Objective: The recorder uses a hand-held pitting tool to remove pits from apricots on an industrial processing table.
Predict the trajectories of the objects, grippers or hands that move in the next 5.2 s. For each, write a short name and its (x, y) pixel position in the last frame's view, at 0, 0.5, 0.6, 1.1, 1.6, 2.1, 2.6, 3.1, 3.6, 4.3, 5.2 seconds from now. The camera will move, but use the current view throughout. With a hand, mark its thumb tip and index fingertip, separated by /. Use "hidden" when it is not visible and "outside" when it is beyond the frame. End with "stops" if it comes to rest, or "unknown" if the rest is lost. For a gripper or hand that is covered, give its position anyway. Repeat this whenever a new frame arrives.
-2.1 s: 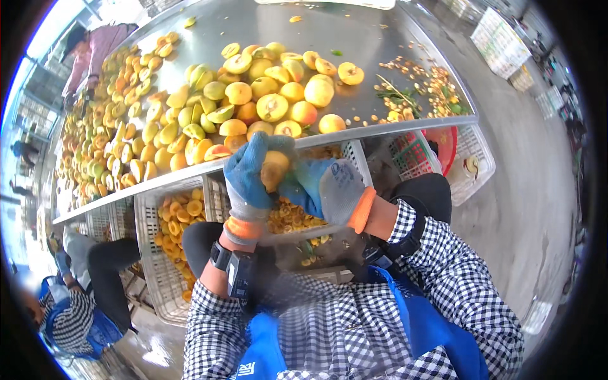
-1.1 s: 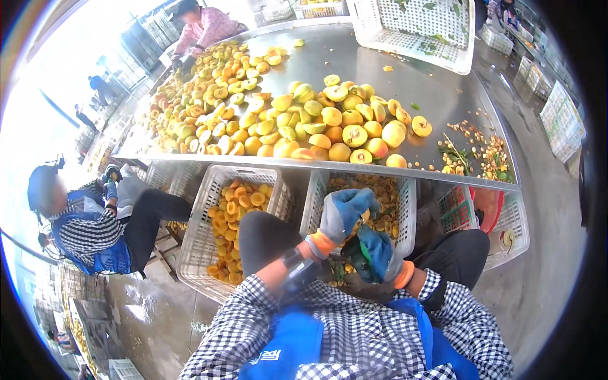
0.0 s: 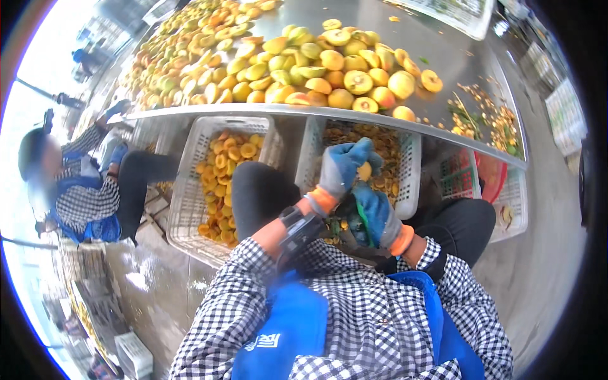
green-handled pitting tool: (360, 207) (373, 176) (372, 173) (364, 180) (364, 159) (347, 147) (342, 167) (344, 175) (345, 182) (359, 167) (370, 127)
yellow-orange apricot half: (364, 171) (325, 152) hidden hidden hidden hidden hidden hidden hidden hidden hidden
orange apricot half: (317, 99) (317, 99) (317, 99) (321, 95) (312, 98) (349, 133) (355, 140) (362, 152) (363, 149) hidden hidden
blushed apricot half: (297, 99) (297, 99) (297, 99) (297, 99) (297, 99) (297, 99) (297, 99) (297, 99) (297, 99) (297, 99) (352, 144)
left hand: (367, 139)/(376, 160) (320, 131)/(326, 130) (273, 128)/(272, 126) (321, 97)/(309, 98) (307, 86)/(319, 87) (343, 114)/(342, 115) (344, 110)/(354, 123) (346, 118)/(356, 135) (348, 116)/(359, 138) (257, 112)/(245, 112) (338, 117)/(349, 120)
right hand: (349, 207)/(345, 196) (377, 154)/(356, 182) (372, 173)/(370, 180) (356, 190)/(360, 178) (356, 176)/(360, 162) (343, 155)/(349, 151) (342, 158)/(330, 173) (341, 166)/(333, 188) (341, 161)/(329, 185) (350, 176)/(353, 177) (361, 139)/(366, 127)

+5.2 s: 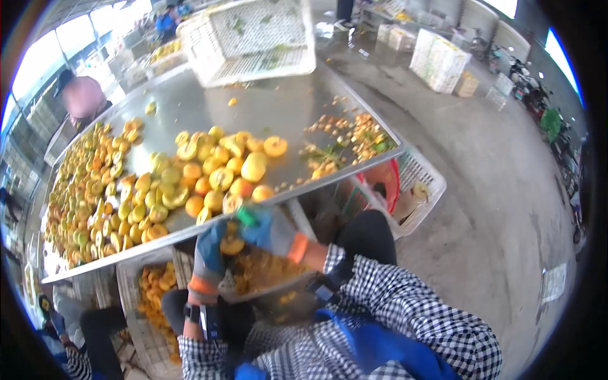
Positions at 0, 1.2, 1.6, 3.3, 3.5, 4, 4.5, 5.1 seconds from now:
green-handled pitting tool: (245, 217) (242, 264) (251, 275) (256, 271) (264, 265) (272, 258) (265, 235) (266, 243)
blushed apricot half: (232, 243) (234, 246) (238, 252) (243, 244) (249, 235) (260, 234) hidden hidden
left hand: (217, 222)/(229, 218) (221, 230)/(232, 234) (236, 237)/(242, 244) (230, 223)/(238, 224) (233, 221)/(240, 218) (259, 208)/(269, 219) (159, 240)/(157, 246) (213, 204)/(209, 186)
right hand: (243, 231)/(243, 218) (233, 265)/(237, 270) (245, 265)/(231, 264) (241, 263)/(233, 274) (251, 251)/(244, 264) (262, 236)/(263, 266) (260, 251)/(262, 247) (267, 255)/(263, 240)

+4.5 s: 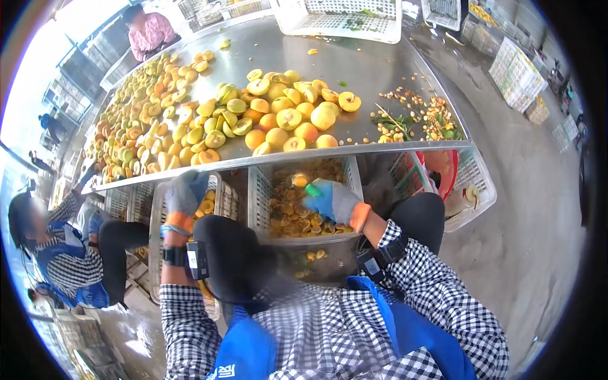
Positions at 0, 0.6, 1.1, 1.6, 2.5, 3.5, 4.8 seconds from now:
green-handled pitting tool: (312, 190) (310, 199) (287, 172) (283, 186) (302, 185) (288, 193) (289, 197)
large yellow apricot half: (276, 137) (274, 150) (271, 161) (275, 178) (271, 174) (275, 178) (276, 184)
left hand: (203, 173)/(199, 179) (265, 150)/(265, 132) (251, 149)/(277, 145) (275, 171)/(279, 163) (266, 158)/(280, 158) (279, 168)/(278, 160) (272, 163)/(281, 164)
right hand: (302, 204)/(305, 201) (308, 210)/(308, 195) (287, 176)/(292, 173) (282, 188)/(289, 185) (297, 193)/(301, 183) (282, 204)/(282, 197) (285, 207)/(287, 197)

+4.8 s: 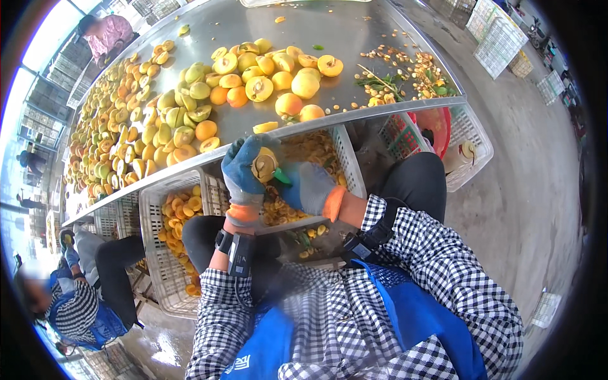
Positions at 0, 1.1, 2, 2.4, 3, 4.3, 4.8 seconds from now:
green-handled pitting tool: (280, 176) (283, 195) (298, 209) (263, 196) (280, 194) (264, 157) (274, 182)
large yellow apricot half: (264, 164) (271, 183) (286, 201) (253, 178) (278, 178) hidden hidden
yellow apricot half: (209, 144) (209, 144) (209, 144) (209, 144) (209, 144) (226, 132) (255, 173)
left hand: (257, 143)/(266, 141) (265, 159)/(271, 158) (293, 187)/(296, 185) (249, 157)/(257, 158) (288, 163)/(293, 163) (224, 129)/(229, 116) (244, 154)/(257, 140)
right hand: (278, 188)/(278, 177) (280, 212)/(279, 208) (298, 230)/(292, 228) (270, 232)/(280, 232) (281, 217)/(288, 226) (263, 168)/(264, 160) (273, 188)/(283, 182)

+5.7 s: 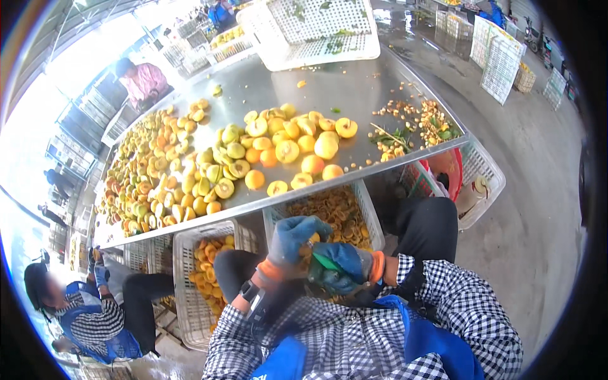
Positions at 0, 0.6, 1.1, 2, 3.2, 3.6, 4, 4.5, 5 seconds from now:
green-handled pitting tool: (325, 261) (316, 233) (301, 202) (304, 244) (320, 254) (315, 250) (328, 223) (333, 210) (309, 207)
yellow apricot half: (277, 189) (277, 189) (286, 192) (296, 219) (309, 225) (306, 227) hidden hidden hidden
yellow apricot half: (301, 180) (301, 180) (301, 180) (301, 180) (301, 180) (301, 180) (301, 180) (296, 170) (296, 202)
left hand: (320, 233)/(323, 224) (248, 195)/(236, 191) (280, 179)/(292, 175) (276, 189)/(306, 208) (303, 194)/(318, 216) (307, 197)/(314, 219) (223, 204)/(218, 197) (290, 169)/(289, 166) (283, 179)/(294, 179)
right hand: (317, 248)/(306, 261) (311, 235)/(312, 245) (300, 206)/(305, 204) (300, 234)/(295, 248) (311, 231)/(306, 261) (303, 235)/(305, 260) (329, 234)/(327, 228) (334, 220)/(332, 212) (308, 209)/(315, 207)

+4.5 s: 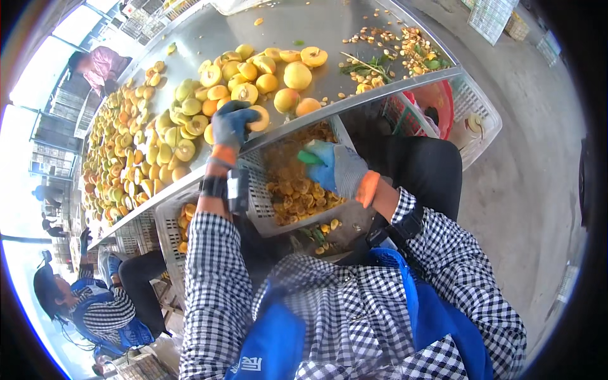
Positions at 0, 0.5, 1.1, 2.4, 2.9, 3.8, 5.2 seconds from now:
green-handled pitting tool: (308, 157) (276, 159) (274, 183) (297, 188) (294, 184) (257, 184) (276, 206)
yellow apricot half: (257, 118) (251, 162) (260, 176) (282, 165) hidden hidden hidden
round orange apricot half: (210, 134) (210, 134) (210, 134) (210, 134) (210, 134) (247, 178) (269, 193)
left hand: (254, 116)/(254, 113) (241, 131)/(255, 128) (244, 150)/(264, 151) (277, 144)/(291, 153) (210, 146)/(199, 135) (257, 173)/(246, 157) (287, 199)/(285, 184)
right hand: (309, 169)/(307, 159) (274, 162)/(284, 157) (271, 183)/(268, 181) (295, 172)/(285, 204) (287, 193)/(293, 191) (257, 186)/(269, 174) (273, 208)/(271, 207)

